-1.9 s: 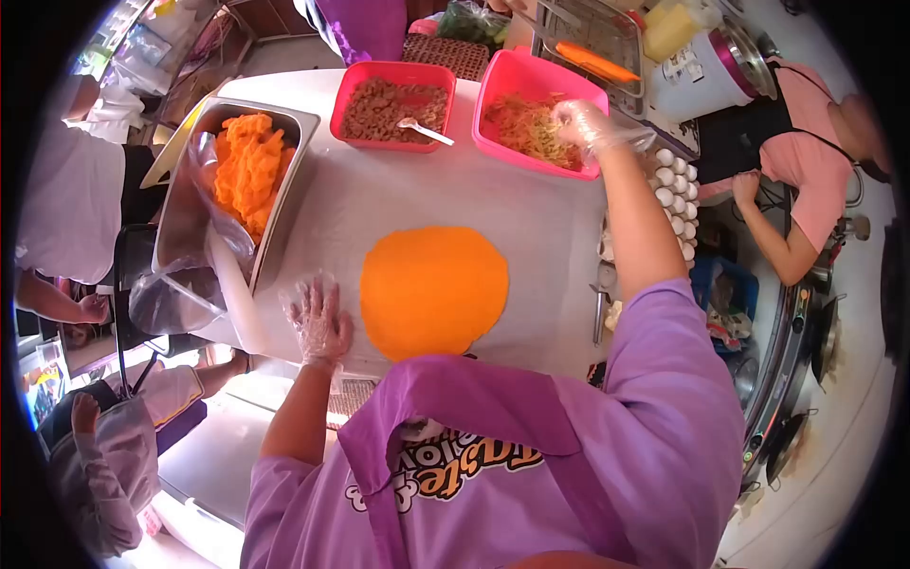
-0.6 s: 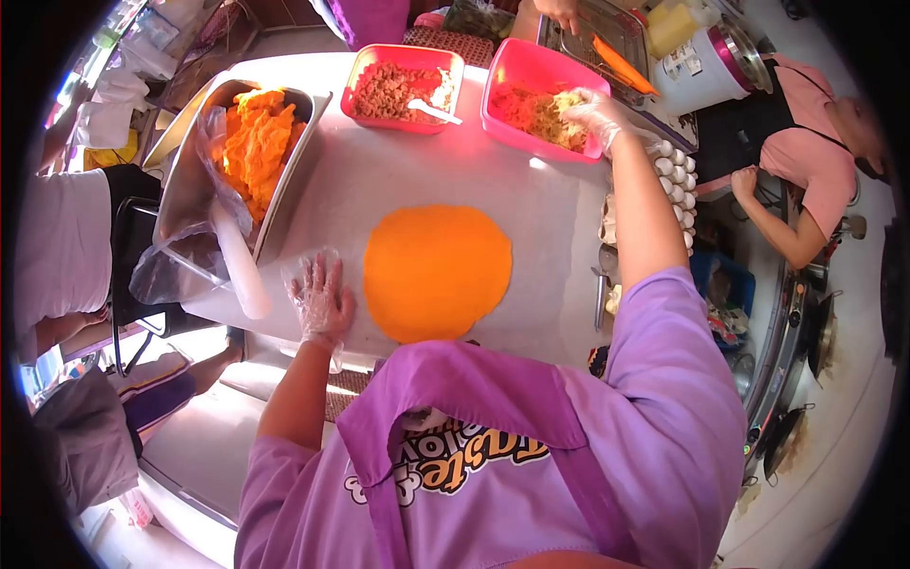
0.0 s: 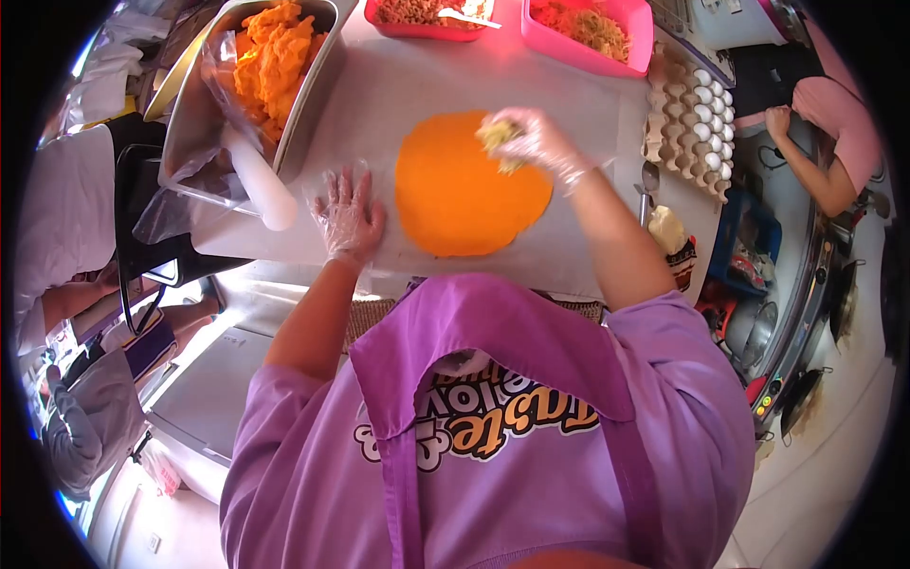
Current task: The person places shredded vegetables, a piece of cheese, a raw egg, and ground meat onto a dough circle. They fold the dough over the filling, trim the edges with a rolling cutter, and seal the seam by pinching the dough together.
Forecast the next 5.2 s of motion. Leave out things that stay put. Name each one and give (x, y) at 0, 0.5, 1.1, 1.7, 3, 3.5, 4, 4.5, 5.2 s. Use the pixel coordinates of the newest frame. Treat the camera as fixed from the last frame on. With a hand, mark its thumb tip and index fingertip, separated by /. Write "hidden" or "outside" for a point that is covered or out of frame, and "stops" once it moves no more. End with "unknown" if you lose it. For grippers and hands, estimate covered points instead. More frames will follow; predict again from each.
handful of shredded vegetables: (500, 139) (473, 176) stops
left hand: (375, 205)/(366, 172) (375, 204)/(364, 170) (376, 206)/(365, 172) (375, 206)/(364, 174) (376, 205)/(365, 171) (365, 205)/(353, 172) (418, 212)/(405, 186) (436, 200)/(442, 174) (447, 219)/(459, 185)
right hand: (493, 153)/(486, 130) (497, 176)/(472, 152) (508, 158)/(494, 141) outside (483, 172)/(475, 158) (497, 173)/(486, 159) (483, 197)/(478, 181) (472, 204)/(481, 178) (478, 209)/(480, 176)

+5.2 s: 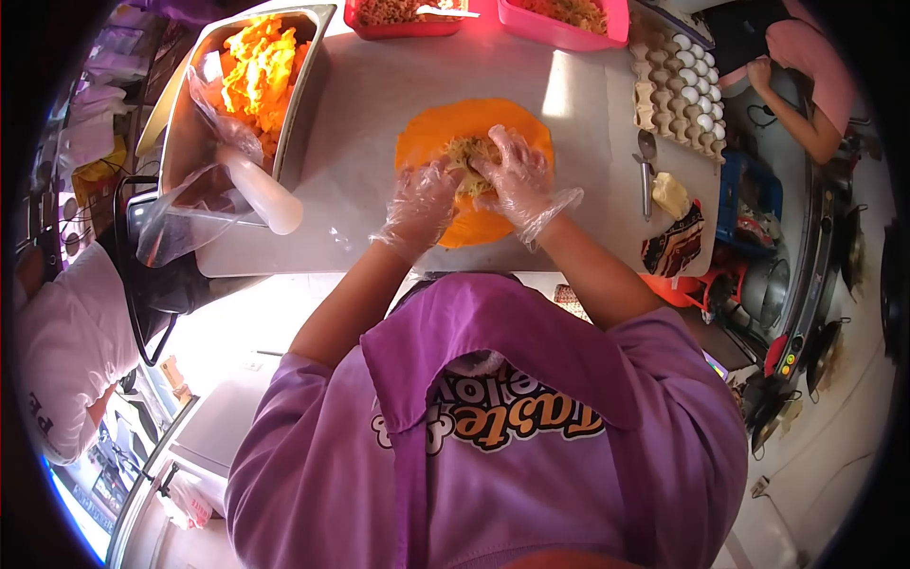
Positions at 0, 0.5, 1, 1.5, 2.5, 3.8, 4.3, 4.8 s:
left hand: (453, 210)/(460, 174) (448, 191)/(466, 162) (457, 150)/(449, 134) (474, 155)/(458, 130) (467, 208)/(481, 174) (461, 201)/(475, 168) (444, 168)/(435, 167) (441, 176)/(430, 173)
right hand: (482, 197)/(480, 163) (485, 200)/(482, 174) (480, 162)/(483, 133) (484, 154)/(482, 125) (487, 200)/(489, 166) (509, 183)/(486, 149) (517, 168)/(515, 159) (520, 168)/(518, 162)

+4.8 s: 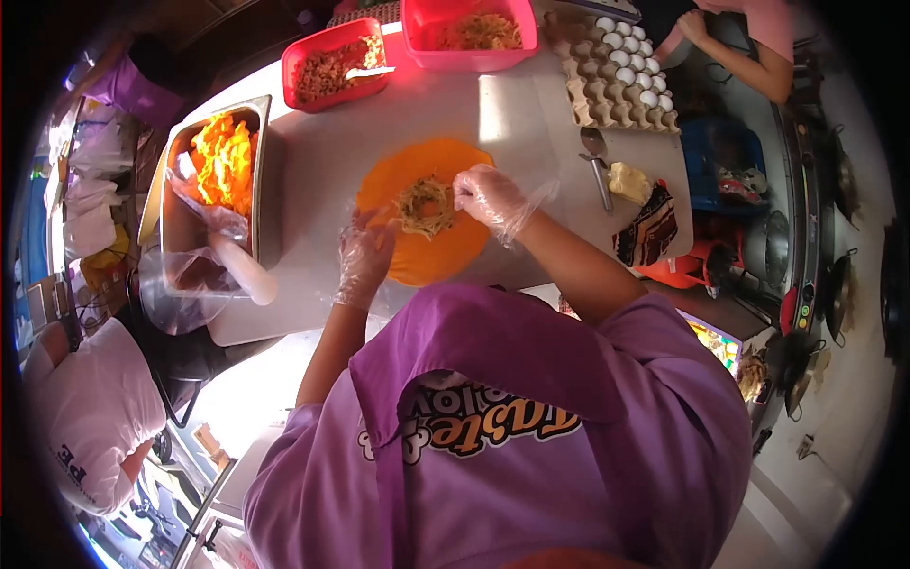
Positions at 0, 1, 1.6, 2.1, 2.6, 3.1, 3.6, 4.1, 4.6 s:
white egg: hidden (655, 94) (251, 234) (206, 252) (299, 207) (397, 189) (406, 186) (405, 192) (411, 198)
left hand: (394, 226)/(388, 224) (347, 256)/(342, 244) (241, 305)/(271, 272) (248, 299)/(273, 271) (321, 271)/(342, 250) (396, 191)/(399, 178) (412, 192)/(412, 183) (410, 199)/(408, 187) (411, 202)/(416, 196)
right hand: (463, 200)/(460, 195) (642, 94)/(658, 87) (248, 243)/(237, 224) (205, 266)/(200, 253) (298, 183)/(290, 196) (402, 185)/(397, 190) (406, 184)/(407, 187) (408, 195)/(405, 180) (413, 209)/(407, 186)

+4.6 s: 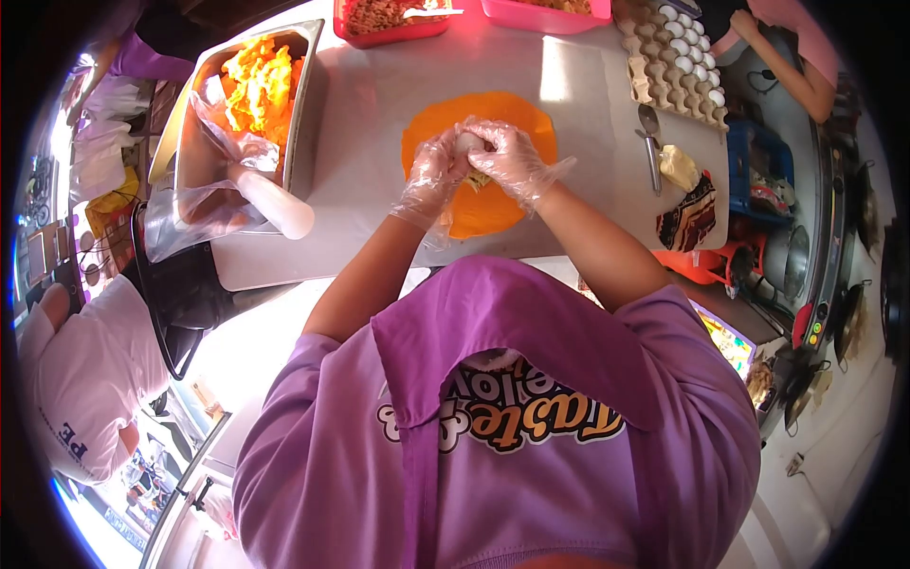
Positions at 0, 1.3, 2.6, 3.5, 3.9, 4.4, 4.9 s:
white egg: (469, 142) (467, 141) (460, 129) (345, 262) (329, 300) hidden hidden
left hand: (470, 146)/(475, 141) (472, 140)/(470, 143) (447, 132)/(454, 115) (329, 266)/(344, 245) (315, 299)/(324, 286) (359, 185)/(371, 182) (349, 299)/(358, 290)
right hand: (471, 153)/(466, 130) (479, 137)/(471, 127) (475, 120)/(459, 122) (505, 160)/(495, 148) (506, 157)/(502, 146) (505, 166)/(501, 149) (536, 173)/(537, 122)

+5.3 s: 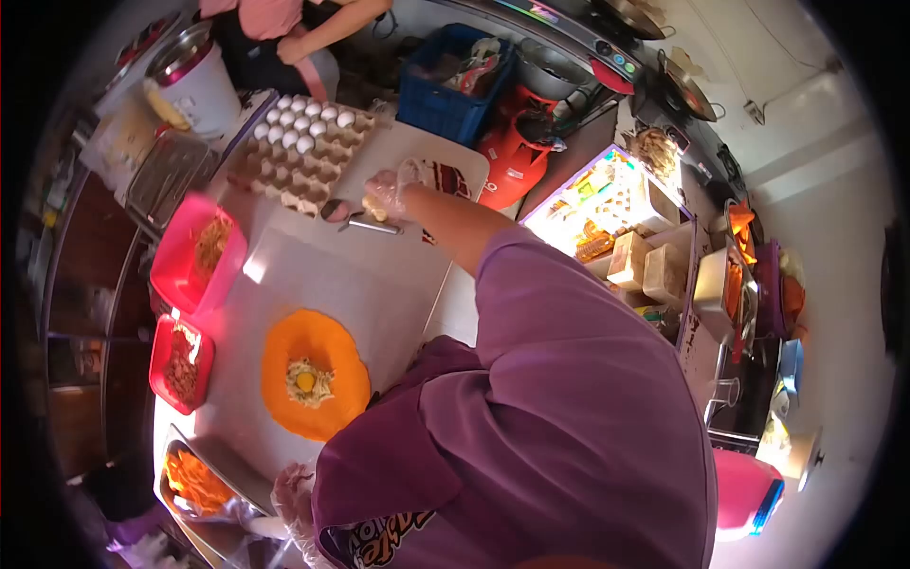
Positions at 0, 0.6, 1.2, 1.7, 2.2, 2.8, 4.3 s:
pale yellow cheese block: (375, 203) (322, 284) (276, 405) (288, 454) (295, 458) (305, 459) (312, 451)
left hand: (283, 479)/(288, 465) (287, 321)/(301, 305) (245, 405)/(267, 369) (264, 458)/(260, 432) (272, 461)/(268, 442) (289, 458)/(284, 447) (294, 458)/(296, 449)
right hand: (373, 198)/(373, 191) (340, 285)/(296, 269) (286, 413)/(251, 400) (306, 461)/(267, 461) (305, 470)/(273, 469) (306, 463)/(278, 461) (292, 343)/(275, 340)

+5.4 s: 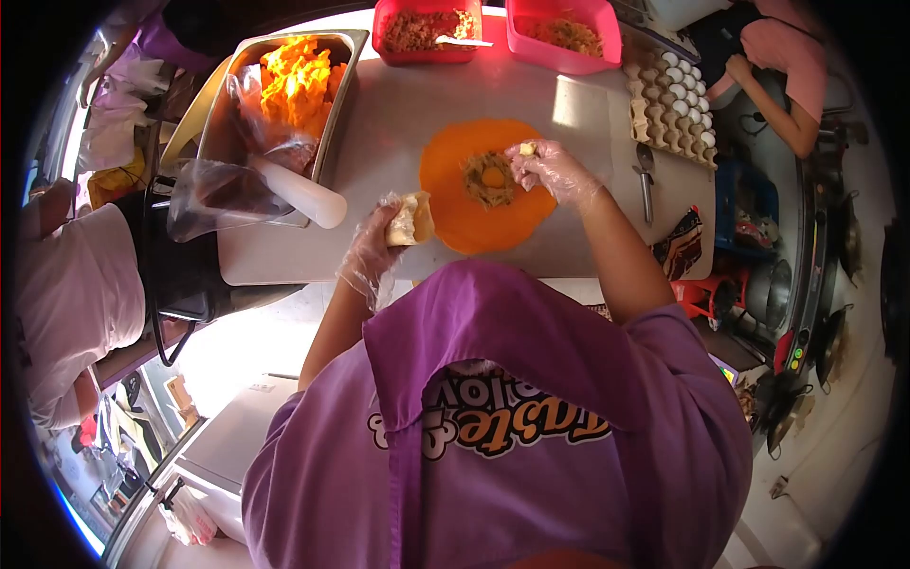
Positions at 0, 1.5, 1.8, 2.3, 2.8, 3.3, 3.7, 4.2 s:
pale yellow cheese block: (409, 219) (424, 204) (440, 212) (444, 207) (446, 200) (440, 185) (453, 185) (416, 184)
small piece of cheese: (528, 148) (475, 159) hidden hidden hidden hidden hidden hidden
left hand: (393, 200)/(402, 199) (399, 185)/(426, 182) (440, 196)/(444, 175) (453, 200)/(459, 173) (463, 189)/(465, 170) (457, 180)/(454, 159) (459, 174)/(448, 158) (408, 174)/(405, 166)
right hand: (515, 160)/(509, 158) (479, 176)/(472, 159) (459, 228)/(427, 189) (447, 239)/(428, 194) (449, 219)/(435, 168) (452, 193)/(433, 165) (476, 182)/(458, 147) (497, 173)/(487, 166)

